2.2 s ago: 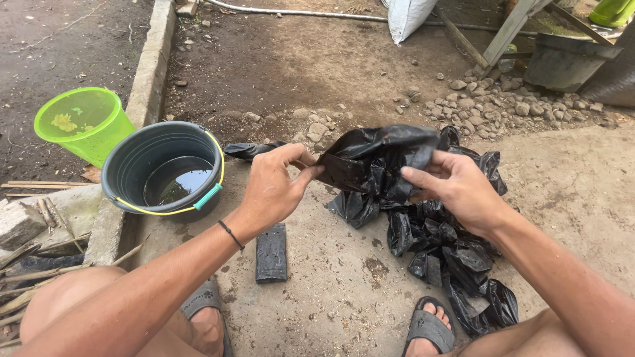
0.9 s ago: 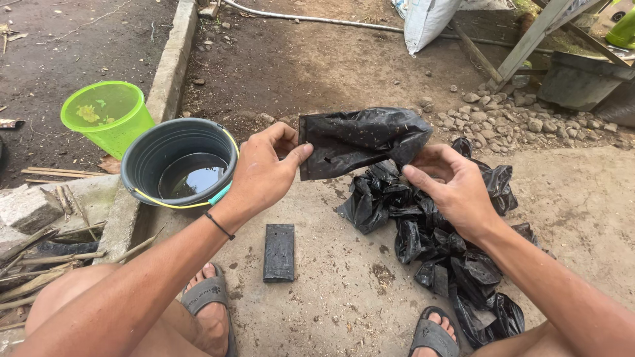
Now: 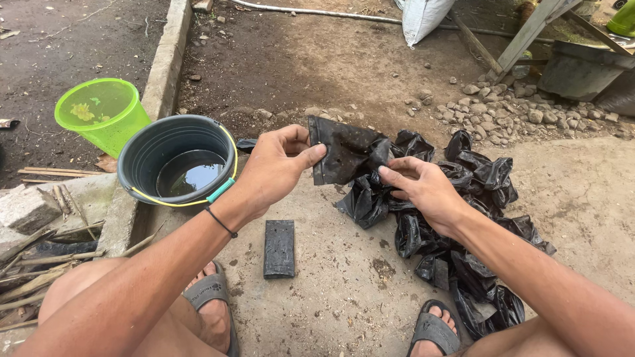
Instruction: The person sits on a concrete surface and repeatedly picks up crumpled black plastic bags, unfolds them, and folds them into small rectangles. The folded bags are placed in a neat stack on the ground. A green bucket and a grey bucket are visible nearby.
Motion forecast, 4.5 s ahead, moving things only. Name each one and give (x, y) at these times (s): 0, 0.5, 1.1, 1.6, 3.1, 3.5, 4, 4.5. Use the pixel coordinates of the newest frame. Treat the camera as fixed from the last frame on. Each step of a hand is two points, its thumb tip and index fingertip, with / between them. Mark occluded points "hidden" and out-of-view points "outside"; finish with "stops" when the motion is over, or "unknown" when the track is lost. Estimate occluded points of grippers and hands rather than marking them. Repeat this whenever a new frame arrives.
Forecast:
black plastic bag: (349, 152) (342, 142) (358, 159) (357, 161) (358, 173) (358, 165) (361, 170) (368, 173)
left hand: (323, 148)/(321, 150) (292, 138)/(283, 138) (295, 147)/(295, 137) (301, 140)/(297, 129) (309, 142)/(303, 134) (297, 137)/(291, 129) (298, 141)/(294, 135) (301, 150)/(296, 143)
right hand: (385, 171)/(384, 167) (405, 170)/(398, 163) (421, 148)/(416, 155) (415, 152)/(410, 156) (401, 175)/(403, 163) (428, 138)/(427, 139) (421, 146)/(421, 137) (431, 135)/(440, 124)

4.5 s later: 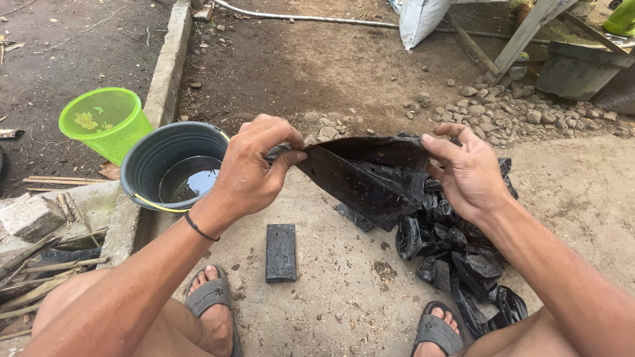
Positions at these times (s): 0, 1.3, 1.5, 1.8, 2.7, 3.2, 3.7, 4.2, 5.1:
black plastic bag: (367, 177) (345, 188) (340, 165) (342, 191) (359, 208) (361, 194) (379, 169) (365, 170) (316, 191)
left hand: (301, 156)/(295, 149) (332, 137)/(324, 133) (309, 124)/(301, 121) (316, 147)/(307, 135) (351, 169)/(353, 165) (345, 155)/(346, 157) (327, 127)/(322, 126) (327, 139)/(324, 134) (334, 161)/(326, 156)
right hand: (428, 139)/(437, 128) (373, 213)/(371, 210) (381, 224)/(376, 215) (386, 197)/(393, 174) (387, 178)/(384, 159) (419, 162)/(414, 162) (429, 155)/(429, 144) (417, 159)/(426, 145) (355, 234)/(361, 188)

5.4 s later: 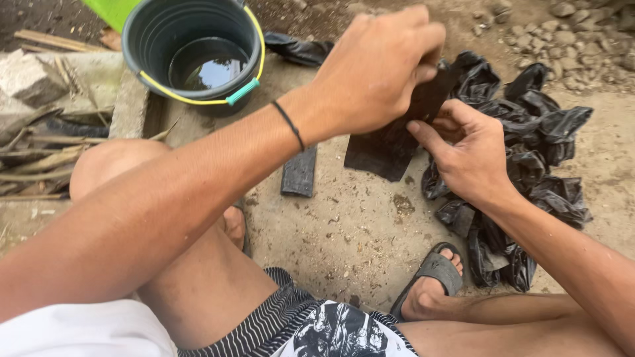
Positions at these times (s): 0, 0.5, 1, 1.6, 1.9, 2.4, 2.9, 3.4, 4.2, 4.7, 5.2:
black plastic bag: (395, 134) (342, 112) (303, 112) (312, 184) (303, 165) (296, 165) stops
black plastic bag: hidden hidden hidden hidden hidden hidden (427, 157) (464, 62) (436, 46) (402, 40) (435, 23)
right hand: (412, 129)/(413, 114) (373, 157)/(378, 145) (324, 149)/(324, 146) (322, 198)/(322, 196) (313, 198)/(316, 196) (355, 168)/(358, 174) (412, 160)/(426, 155) (495, 61)/(516, 35) (485, 11)/outside (404, 63)/(401, 41) (474, 27)/(473, 18)

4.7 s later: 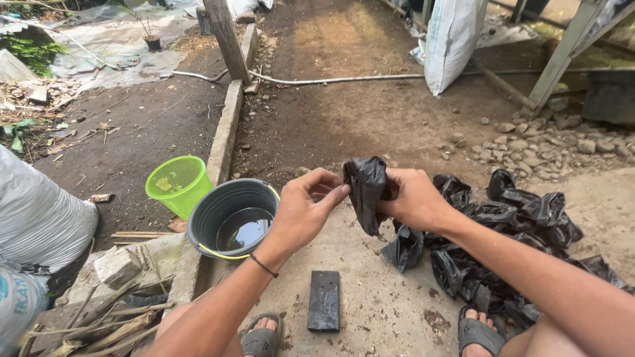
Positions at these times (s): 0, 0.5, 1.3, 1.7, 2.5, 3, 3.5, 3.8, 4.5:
black plastic bag: (366, 192) (385, 178) (337, 219) (344, 202) (361, 194) (386, 194) (351, 189) (345, 204) (334, 196)
left hand: (347, 191)/(342, 186) (338, 180)/(331, 184) (316, 191)/(310, 194) (310, 177)/(307, 192) (301, 174)/(304, 174) (327, 181)/(323, 158) (318, 184)/(317, 190) (319, 187)/(319, 197) (299, 181)/(307, 199)
right hand: (375, 204)/(368, 191) (415, 173)/(411, 168) (373, 232)/(369, 222) (367, 199)/(364, 177) (394, 178)/(392, 175) (404, 175)/(411, 168) (400, 162)/(407, 147) (370, 209)/(372, 192) (364, 218)/(356, 188)

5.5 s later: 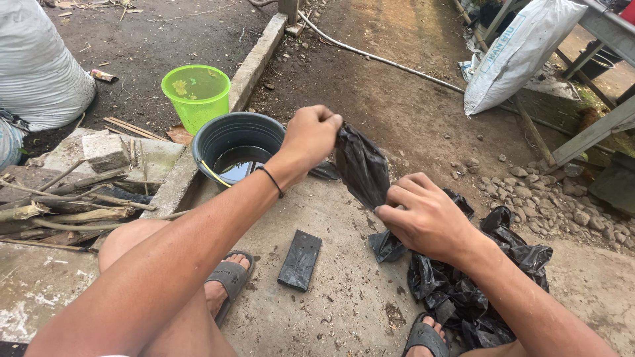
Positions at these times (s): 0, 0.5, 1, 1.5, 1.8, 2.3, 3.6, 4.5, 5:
black plastic bag: (363, 167) (370, 219) (374, 216) (394, 183) (394, 175) (392, 190) (403, 208) (393, 227) (399, 211)
left hand: (338, 119)/(338, 130) (375, 170)/(373, 163) (376, 172)/(378, 173) (378, 176)/(363, 157) (357, 157)/(359, 149) (373, 186)/(375, 181) (396, 196)/(383, 179) (383, 202)/(382, 192) (391, 198)/(393, 184)
right hand: (379, 221)/(388, 219) (403, 199)/(406, 188) (407, 209)/(404, 192) (420, 185)/(419, 179) (434, 177)/(432, 173) (413, 186)/(418, 172) (421, 184)/(425, 175) (415, 207)/(417, 195) (425, 201)/(425, 188)

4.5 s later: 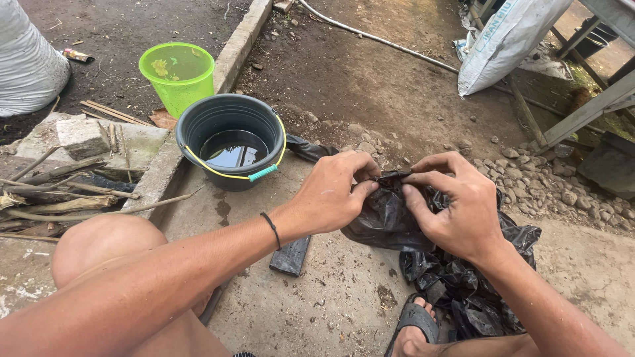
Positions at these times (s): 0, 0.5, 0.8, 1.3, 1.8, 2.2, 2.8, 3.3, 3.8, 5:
black plastic bag: (385, 212) (391, 196) (388, 212) (388, 196) (380, 178) (381, 169) (401, 146) (400, 143) (391, 192) (381, 198)
left hand: (374, 187)/(374, 177) (382, 182)/(384, 168) (392, 200)/(385, 187) (366, 180)/(364, 175) (373, 190)/(368, 183) (364, 157)/(356, 152) (351, 166)/(352, 149) (368, 173)/(370, 129) (378, 202)/(381, 189) (374, 197)/(365, 190)
right hand: (407, 191)/(409, 179) (418, 185)/(417, 171) (411, 192)/(408, 177) (418, 185)/(416, 175) (404, 185)/(410, 176) (422, 172)/(421, 163) (477, 165)/(463, 165) (440, 189)/(436, 185) (419, 206)/(417, 196) (403, 190)/(405, 193)

